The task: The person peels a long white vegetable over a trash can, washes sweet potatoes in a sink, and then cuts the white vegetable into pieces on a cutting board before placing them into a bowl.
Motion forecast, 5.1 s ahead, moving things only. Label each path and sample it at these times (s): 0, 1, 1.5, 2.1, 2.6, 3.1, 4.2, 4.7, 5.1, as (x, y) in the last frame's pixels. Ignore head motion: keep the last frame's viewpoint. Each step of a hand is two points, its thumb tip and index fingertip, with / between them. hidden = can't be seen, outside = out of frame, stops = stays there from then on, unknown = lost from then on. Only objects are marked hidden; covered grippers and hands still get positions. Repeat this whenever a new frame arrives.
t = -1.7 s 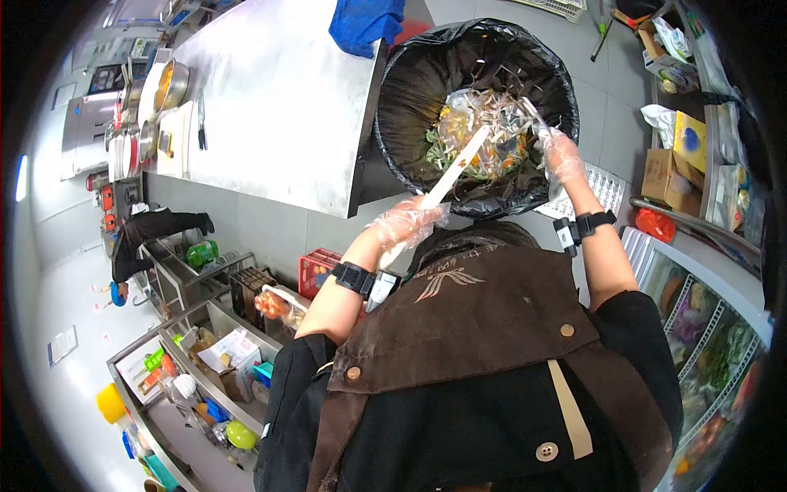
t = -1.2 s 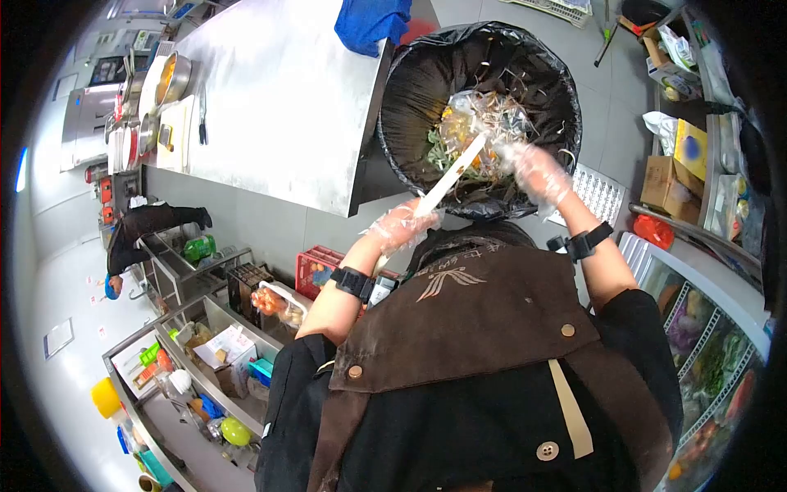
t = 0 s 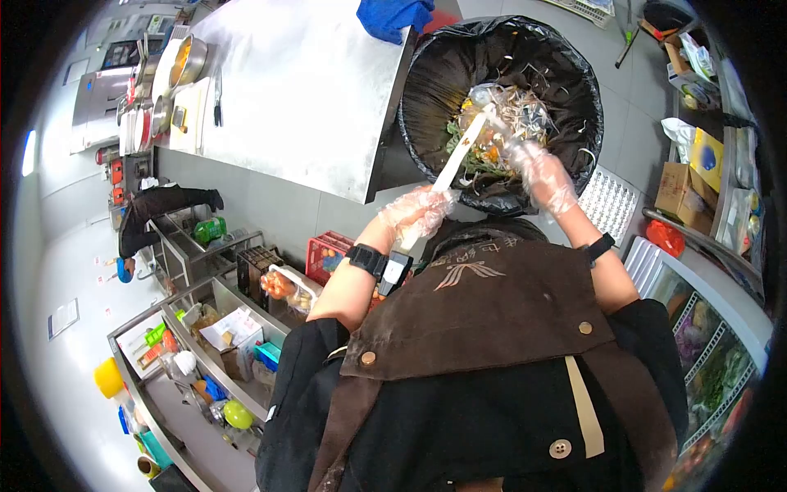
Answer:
long peeled white yam: (445, 178) (468, 180) (470, 174) (464, 173) (463, 170) (450, 178) (326, 200) (234, 224) (262, 213)
metal vegetable peeler: (507, 135) (508, 154) (545, 137) (542, 132) (552, 119) (506, 104) (375, 114) (226, 194) (265, 170)
short peeled yam piece: hidden hidden hidden hidden hidden hidden (382, 138) (401, 153) (418, 166)
left hand: (442, 194)/(451, 199) (477, 194)/(468, 201) (476, 194)/(468, 200) (465, 199)/(459, 203) (450, 203)/(450, 208) (433, 201)/(434, 208) (332, 217)/(337, 214) (235, 224)/(242, 212) (266, 219)/(273, 210)
right hand: (521, 161)/(515, 150) (519, 173)/(516, 166) (541, 148)/(540, 139) (549, 147)/(539, 141) (552, 133)/(552, 130) (527, 117)/(521, 98) (380, 150)/(384, 142) (233, 216)/(235, 208) (273, 199)/(281, 189)

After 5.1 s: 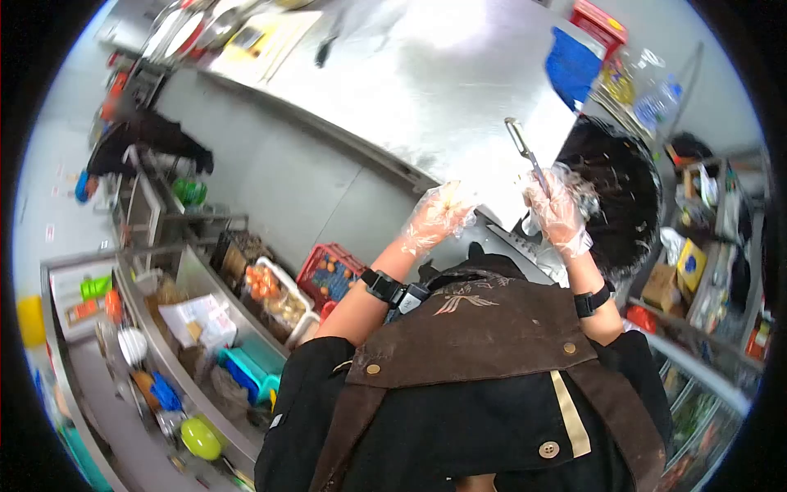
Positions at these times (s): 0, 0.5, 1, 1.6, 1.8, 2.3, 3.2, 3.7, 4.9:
long peeled white yam: (460, 193) (574, 227) (621, 241) (627, 224) (627, 226) (631, 229) (636, 229) (632, 232) (280, 215)
metal vegetable peeler: (530, 155) (635, 230) (653, 241) (639, 220) (636, 228) (642, 226) (646, 229) (656, 222) (568, 168)
short peeled yam piece: (625, 226) (633, 245) (653, 249) (639, 232) (639, 233) (640, 246) (647, 243) (649, 247) hidden
left hand: (470, 204)/(479, 198) (563, 243)/(579, 236) (617, 256)/(618, 248) (632, 234)/(626, 227) (632, 234)/(626, 231) (636, 240)/(626, 236) (639, 241)/(633, 235) (635, 237)/(630, 237) (282, 202)/(281, 202)
right hand: (528, 189)/(528, 184) (620, 255)/(627, 239) (645, 261)/(646, 247) (638, 240)/(631, 229) (633, 242)/(624, 236) (633, 232)/(630, 223) (644, 250)/(635, 234) (651, 248)/(648, 244) (568, 191)/(569, 180)

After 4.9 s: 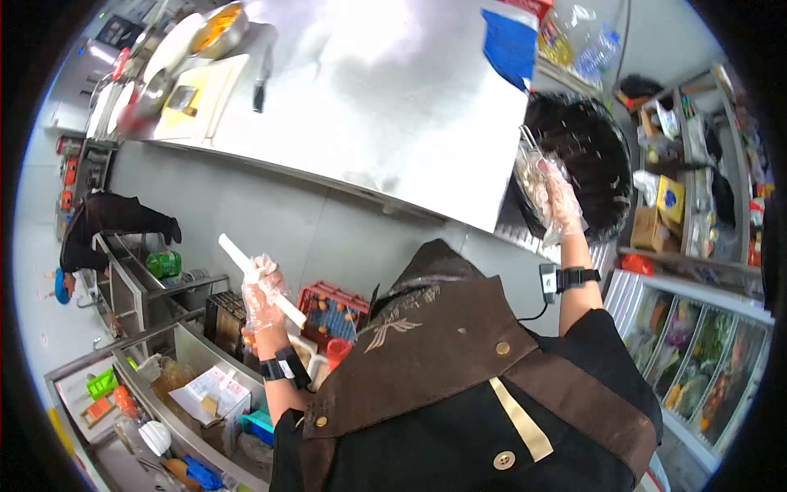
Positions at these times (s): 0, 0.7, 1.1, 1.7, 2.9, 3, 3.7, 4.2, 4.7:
long peeled white yam: (262, 282) (190, 159) (197, 102) (203, 90) stops
metal vegetable peeler: (535, 153) (192, 122) (214, 114) (177, 104) (112, 309) (111, 306) (125, 321) stops
short peeled yam piece: hidden (192, 146) (203, 104) (204, 96) stops
left hand: (260, 267)/(259, 267) (184, 144)/(191, 142) (200, 107)/(202, 102) (179, 96)/(182, 97) (110, 313)/(111, 310) (110, 315)/(111, 311) (126, 328)/(125, 326) stops
right hand: (541, 175)/(539, 163) (196, 118)/(202, 126) (210, 118)/(221, 124) (173, 104)/(184, 111) (102, 309)/(105, 312) (106, 319)/(107, 324) (114, 333)/(115, 337) stops

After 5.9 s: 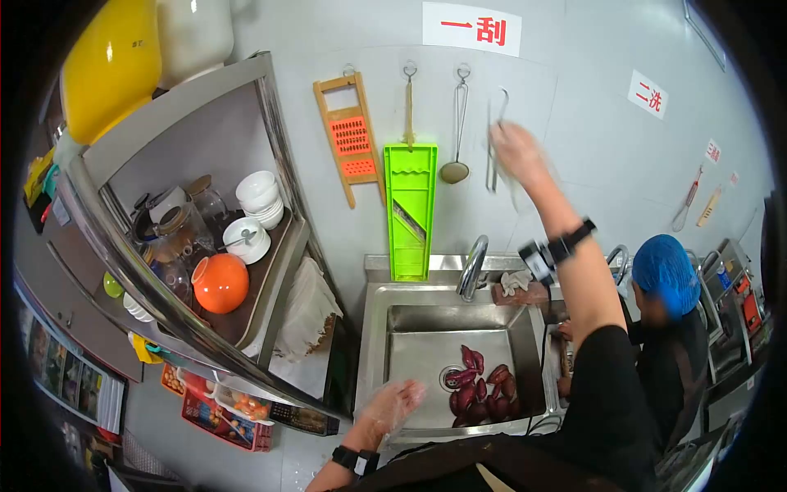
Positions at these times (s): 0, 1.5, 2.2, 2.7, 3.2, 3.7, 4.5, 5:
left hand: (400, 380)/(416, 383) outside unknown
right hand: (497, 144)/(493, 138) outside unknown

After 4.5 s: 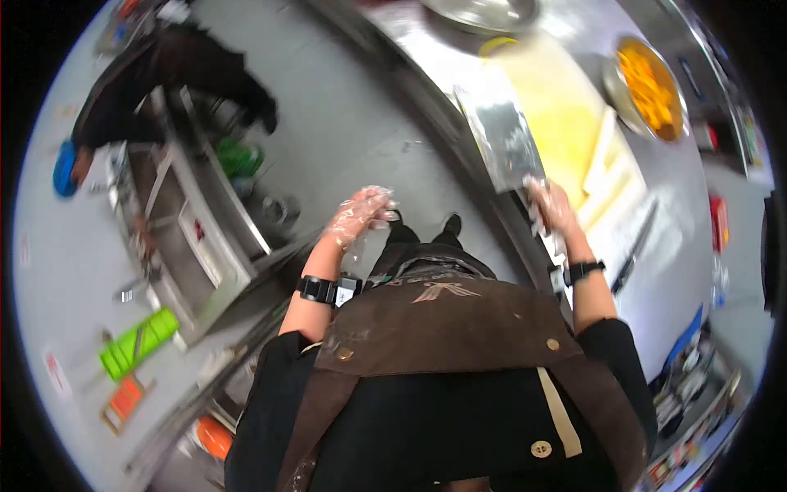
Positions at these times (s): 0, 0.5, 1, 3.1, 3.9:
cleaver with wooden handle: (504, 144) (203, 173) (169, 278) (187, 262) (182, 270)
chrome faucet handle: hidden hidden (124, 295) (143, 269) (114, 278)
left hand: (379, 198)/(381, 200) (215, 245)/(233, 230) (168, 271)/(170, 266) (192, 272)/(194, 271) (190, 269)/(194, 279)
right hand: (529, 180)/(534, 188) (235, 202)/(241, 187) (172, 263)/(168, 263) (145, 265)/(146, 269) (174, 255)/(182, 253)

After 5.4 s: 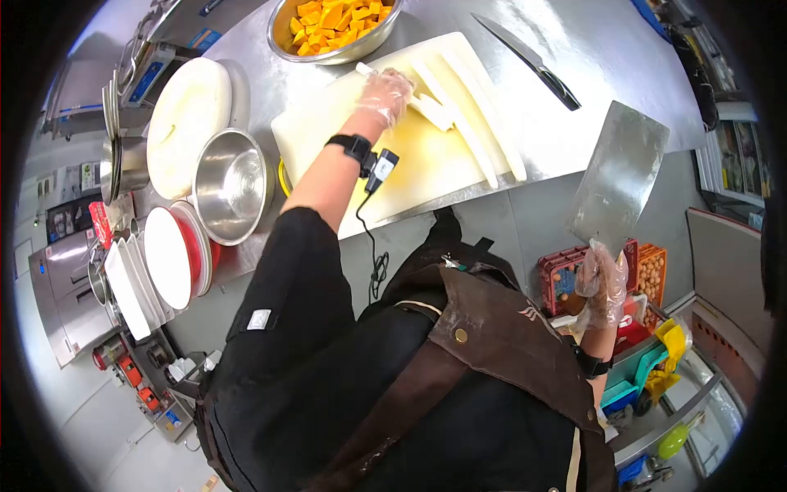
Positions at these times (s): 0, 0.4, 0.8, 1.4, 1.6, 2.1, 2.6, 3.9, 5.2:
long peeled white yam: (403, 96) (373, 156) (377, 171) (339, 171) (339, 173) (339, 173) (339, 173) (339, 173) (382, 150)
cleaver with wooden handle: (617, 181) (528, 93) (391, 121) (382, 70) (444, 40) (493, 63) (464, 58) stops
small yam end trimming: hidden hidden hidden (391, 134) (390, 125) hidden hidden (417, 309) hidden
left hand: (402, 92)/(403, 89) (378, 165)/(374, 150) (374, 189)/(362, 175) (346, 165)/(334, 153) (399, 139)/(391, 127) (390, 151)/(386, 147) (403, 146)/(397, 140) (431, 318)/(420, 308) (255, 251)/(262, 246)
right hand: (601, 240)/(598, 240) (556, 166)/(553, 165) (448, 145)/(435, 129) (455, 117)/(445, 96) (508, 105)/(501, 86) (528, 95)/(533, 97) (499, 97)/(494, 86) (587, 131)/(563, 128) (372, 154)/(371, 154)

